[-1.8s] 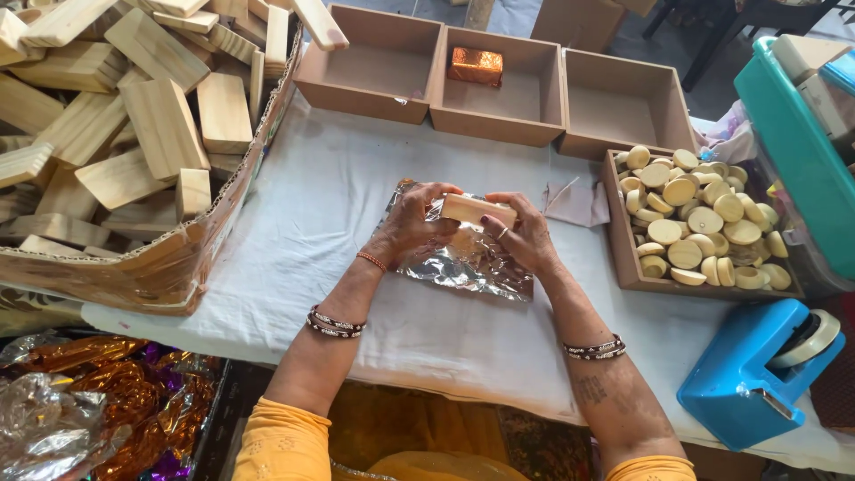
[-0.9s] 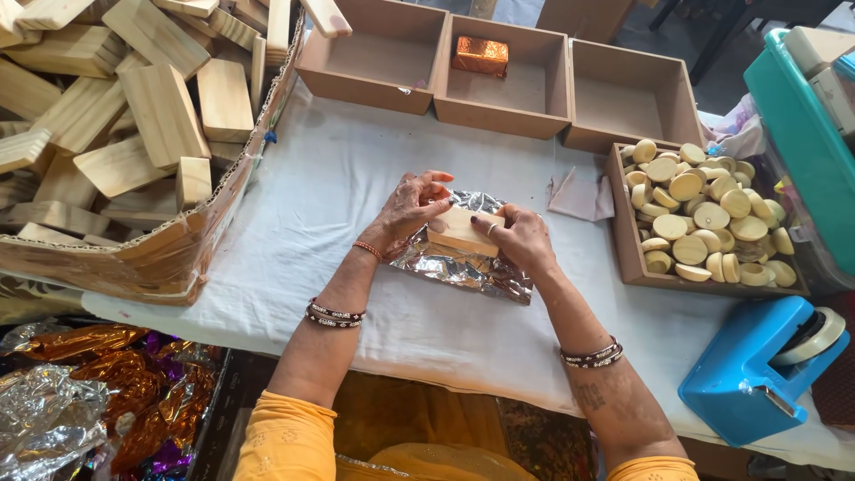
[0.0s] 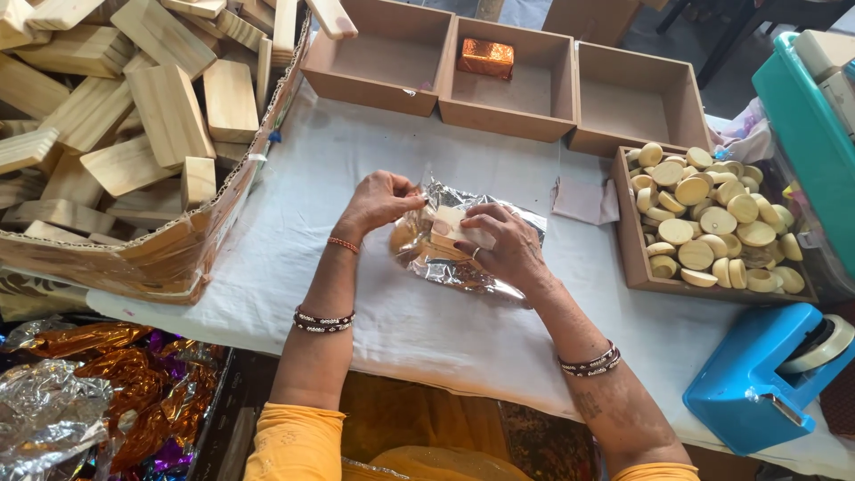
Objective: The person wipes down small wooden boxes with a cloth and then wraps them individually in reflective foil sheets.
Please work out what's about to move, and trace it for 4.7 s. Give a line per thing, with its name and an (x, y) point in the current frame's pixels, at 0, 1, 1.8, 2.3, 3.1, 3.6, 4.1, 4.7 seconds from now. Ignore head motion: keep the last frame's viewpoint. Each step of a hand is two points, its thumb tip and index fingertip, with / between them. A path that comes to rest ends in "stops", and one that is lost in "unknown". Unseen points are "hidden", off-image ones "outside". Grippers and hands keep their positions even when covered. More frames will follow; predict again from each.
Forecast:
rectangular wooden block: (460, 232) (473, 236) (474, 241) (470, 245) (480, 236) stops
orange and silver foil sheet: (465, 246) (471, 252) (477, 250) (477, 253) (483, 248) (482, 245) (479, 245) (472, 244)
left hand: (423, 203)/(412, 205) (447, 227)/(460, 215) (454, 219)/(448, 208) (450, 285)/(450, 283) (454, 225)/(460, 221) stops
right hand: (458, 246)/(466, 226) (463, 243)/(474, 215) (473, 254)/(459, 232) (473, 251)/(457, 230) (538, 191)/(540, 193) (519, 251)/(541, 253) (523, 232)/(533, 223) (521, 218)/(523, 210)

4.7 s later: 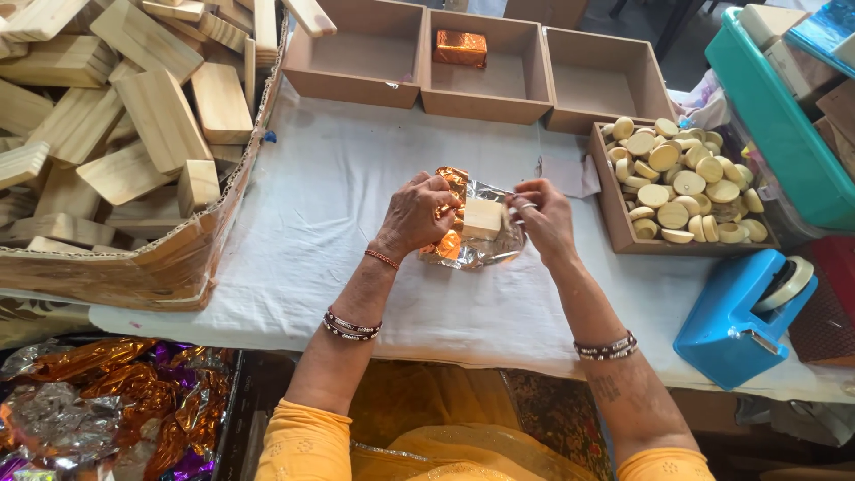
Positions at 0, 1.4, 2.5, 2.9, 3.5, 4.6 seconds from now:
left hand: (452, 212)/(455, 206) (448, 212)/(454, 206) (452, 212)/(455, 208) (452, 213)/(455, 208) (450, 212)/(454, 208) (505, 239)/(464, 216)
right hand: (516, 197)/(516, 189) (500, 205)/(493, 203) (550, 238)/(555, 232) (522, 224)/(530, 219) (507, 216)/(493, 208) (477, 231)/(486, 194)

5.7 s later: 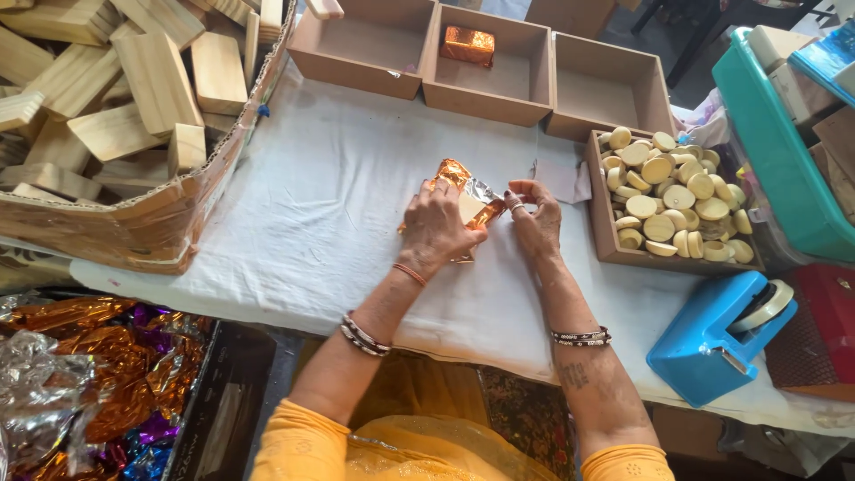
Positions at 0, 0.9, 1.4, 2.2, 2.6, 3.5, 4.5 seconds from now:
left hand: (480, 228)/(453, 195) (460, 216)/(465, 202) (467, 236)/(460, 213) stops
right hand: (508, 195)/(512, 185) (469, 231)/(471, 200) (469, 231)/(472, 202) (514, 210)/(521, 226) (474, 265)/(498, 225) (513, 250)/(513, 241) (471, 232)/(468, 210)

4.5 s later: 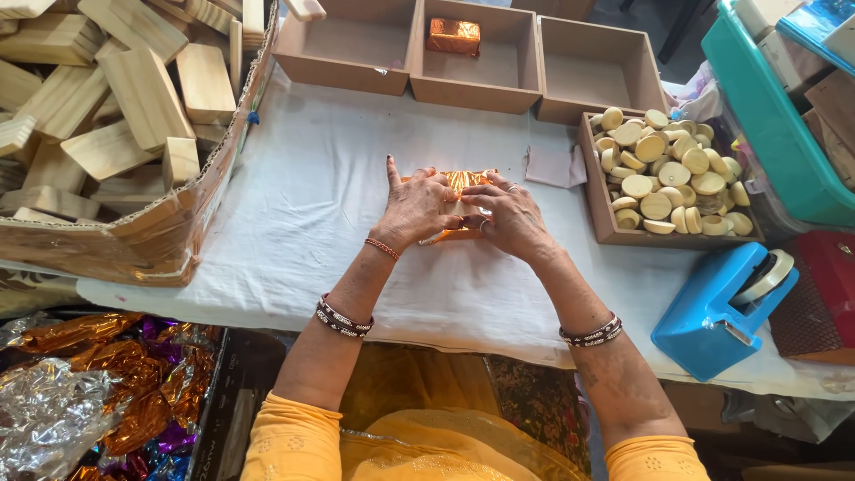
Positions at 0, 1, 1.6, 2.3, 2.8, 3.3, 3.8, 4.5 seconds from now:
left hand: (465, 225)/(454, 205) (432, 233)/(425, 236) (424, 234)/(421, 230) (460, 227)/(454, 199) (460, 224)/(453, 212) (461, 228)/(449, 219) stops
right hand: (467, 221)/(462, 201) (470, 224)/(465, 204) (474, 222)/(467, 204) (473, 221)/(466, 205) (483, 225)/(481, 200) (828, 328)/(833, 326) (751, 319)/(745, 322) (736, 353)/(723, 358)

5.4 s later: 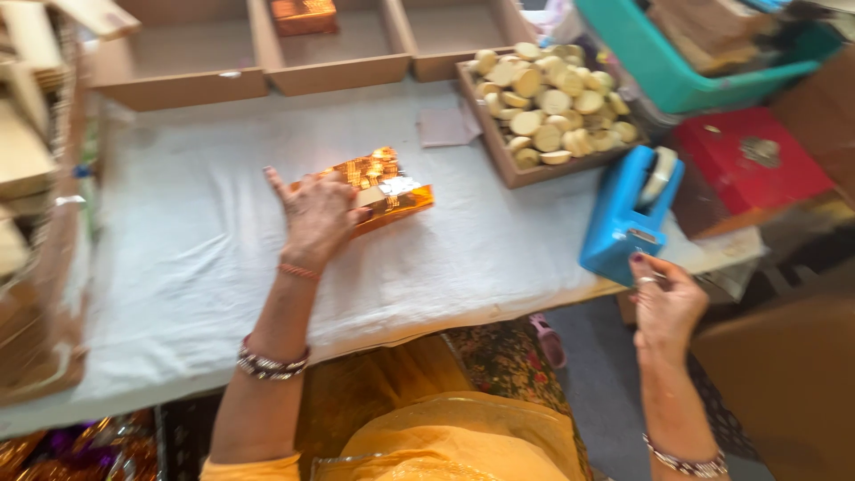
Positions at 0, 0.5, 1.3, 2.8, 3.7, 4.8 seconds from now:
strip of clear tape: hidden hidden (637, 252) (667, 111) hidden (353, 130)
left hand: (363, 214)/(352, 209) (363, 214)/(351, 211) (360, 217)/(348, 211) (369, 215)/(351, 210) (370, 202)/(345, 143) (381, 206)/(342, 146)
right hand: (636, 259)/(640, 258) (638, 264)/(633, 264) (635, 262)/(632, 265) (680, 114)/(677, 118) (374, 186)/(376, 193) (366, 138)/(368, 144)

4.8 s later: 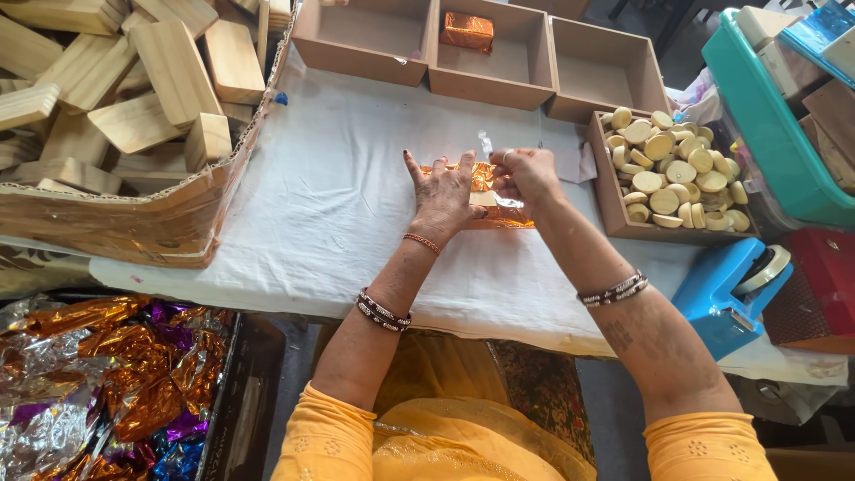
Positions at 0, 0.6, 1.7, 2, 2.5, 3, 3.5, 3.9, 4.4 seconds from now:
strip of clear tape: (486, 143) (482, 200) (479, 200) (481, 198) (482, 201) hidden hidden hidden hidden
left hand: (484, 216)/(470, 154) (478, 213)/(477, 179) (474, 207)/(474, 196) (473, 206)/(473, 195) (472, 202)/(474, 195) (469, 197)/(473, 191) (463, 198)/(467, 195) (455, 185)/(460, 166) (447, 159)/(443, 162)
right hand: (495, 153)/(494, 159) (488, 201)/(486, 210) (489, 207)/(490, 217) (485, 209)/(491, 219) (482, 212)/(489, 228) (481, 217)/(494, 240) (501, 216)/(504, 205) (492, 235)/(494, 222) (481, 242)/(487, 231)

